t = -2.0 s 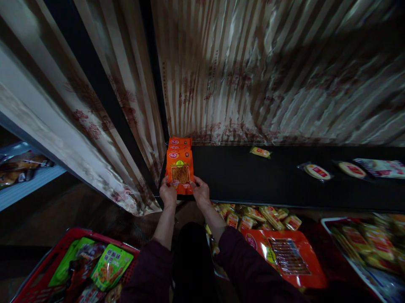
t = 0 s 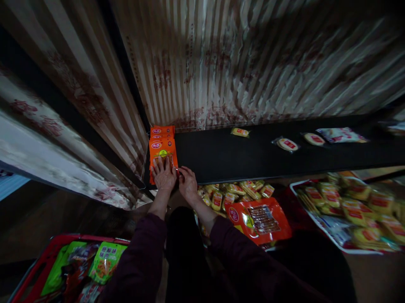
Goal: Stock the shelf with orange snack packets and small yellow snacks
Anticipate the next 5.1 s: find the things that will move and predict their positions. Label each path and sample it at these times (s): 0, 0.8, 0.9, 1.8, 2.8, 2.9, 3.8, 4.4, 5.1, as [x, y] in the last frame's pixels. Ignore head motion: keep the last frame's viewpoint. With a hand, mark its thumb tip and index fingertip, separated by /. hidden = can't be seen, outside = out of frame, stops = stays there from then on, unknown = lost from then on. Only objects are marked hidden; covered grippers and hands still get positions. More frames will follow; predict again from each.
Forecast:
orange snack packet: [261, 220] [261, 220] [261, 220] [261, 220] [261, 220] [261, 220] [259, 221] [253, 219] [250, 210]
left hand: [174, 168]/[168, 158] [202, 186]/[202, 179] [208, 191]/[209, 184] [256, 242]/[249, 222] [257, 243]/[249, 222] [257, 240]/[250, 223] [260, 268]/[262, 272] [244, 232]/[244, 221] [235, 223]/[233, 218]
right hand: [183, 177]/[177, 170] [213, 198]/[205, 189] [219, 201]/[211, 191] [258, 232]/[249, 219] [266, 244]/[251, 225] [265, 244]/[251, 227] [265, 242]/[252, 225] [275, 227]/[259, 212] unknown

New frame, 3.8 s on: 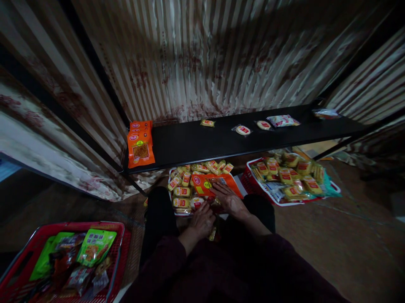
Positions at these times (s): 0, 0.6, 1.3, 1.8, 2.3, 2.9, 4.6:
orange snack packet: [215, 187] [207, 183] [207, 179] [204, 183] [202, 184] [202, 184] [186, 173]
orange snack packet: hidden hidden [215, 202] [208, 205] hidden hidden [202, 186]
left hand: [214, 221]/[216, 224] [201, 194]/[202, 187] [196, 189]/[194, 186] [193, 189]/[194, 188] [192, 188]/[193, 187] [190, 186]/[191, 186] [177, 179]/[175, 174]
right hand: [218, 201]/[209, 190] [216, 183]/[208, 175] unknown

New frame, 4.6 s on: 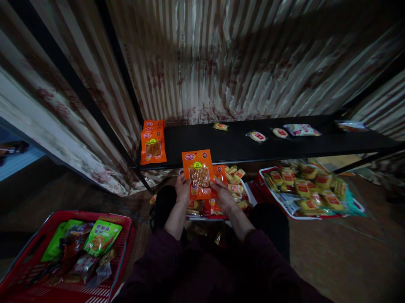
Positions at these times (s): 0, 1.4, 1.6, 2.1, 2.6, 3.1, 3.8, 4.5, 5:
orange snack packet: [199, 174] [183, 167] [180, 168] [184, 172] [184, 175] [185, 177] [182, 178] [179, 172] [178, 170]
left hand: [189, 180]/[187, 175] [180, 171]/[183, 165] [178, 172]/[181, 166] [186, 174]/[187, 174] [179, 173]/[185, 173] [176, 173]/[186, 174] [173, 174]/[183, 173] [170, 174]/[177, 172] [182, 180]/[179, 171]
right hand: [210, 182]/[210, 180] [189, 177]/[187, 168] [186, 180]/[182, 170] [187, 187]/[179, 176] [187, 185]/[183, 177] [196, 181]/[196, 170] [195, 181]/[191, 172] [182, 178]/[184, 168] [176, 189]/[180, 166]

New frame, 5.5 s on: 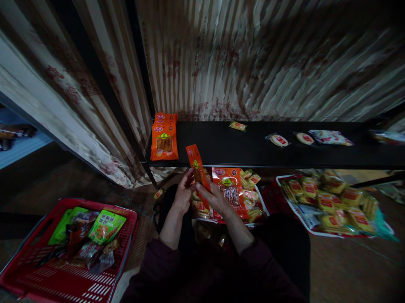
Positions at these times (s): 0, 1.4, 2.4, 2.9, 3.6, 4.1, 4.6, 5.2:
orange snack packet: [199, 174] [183, 164] [167, 148] [166, 144] stops
left hand: [199, 183]/[194, 169] [175, 169]/[172, 166] [160, 154]/[158, 149] [156, 149]/[154, 144] [155, 149]/[153, 142] [158, 147]/[157, 141] [169, 148]/[165, 140] [169, 148]/[164, 140]
right hand: [197, 184]/[194, 171] [189, 167]/[186, 168] [176, 154]/[174, 151] [175, 150]/[174, 147] [175, 150]/[174, 145] [175, 150]/[176, 142] [175, 148]/[176, 139] [175, 148]/[173, 140]

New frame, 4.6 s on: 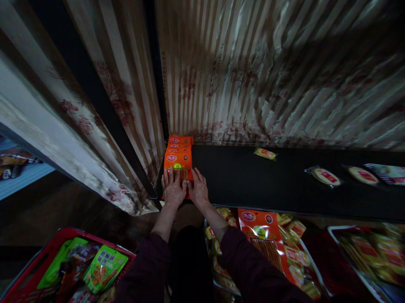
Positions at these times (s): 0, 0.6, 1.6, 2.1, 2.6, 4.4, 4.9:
orange snack packet: [265, 248] [265, 248] [265, 248] [265, 248] [259, 247] [259, 245] [252, 247]
left hand: [183, 182]/[178, 170] [183, 181]/[178, 170] [207, 205]/[211, 195] [240, 242]/[246, 236] [252, 259]/[252, 245] [256, 252]/[246, 235] [244, 246]/[243, 241]
right hand: [190, 181]/[191, 170] [190, 181]/[188, 170] [217, 212]/[210, 201] [252, 242]/[243, 229] [280, 261]/[271, 248] [294, 266]/[290, 244] [283, 266]/[275, 254]

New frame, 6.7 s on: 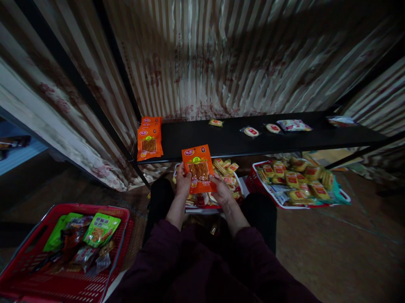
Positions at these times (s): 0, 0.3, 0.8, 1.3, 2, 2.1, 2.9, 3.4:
orange snack packet: [199, 170] [199, 170] [199, 168] [196, 164] [188, 168] [188, 169] [194, 176] [195, 174]
left hand: [190, 173]/[184, 163] [189, 174]/[189, 166] [190, 174]/[191, 166] [192, 167]/[192, 163] [190, 171]/[191, 171] [189, 171]/[190, 172] [186, 170]/[191, 172] [186, 174]/[185, 171]
right hand: [208, 176]/[210, 174] [208, 175]/[211, 174] [208, 174]/[208, 172] [203, 171]/[202, 168] [192, 181]/[188, 173] [190, 182]/[187, 173] [203, 175]/[203, 172] [205, 174]/[206, 172]

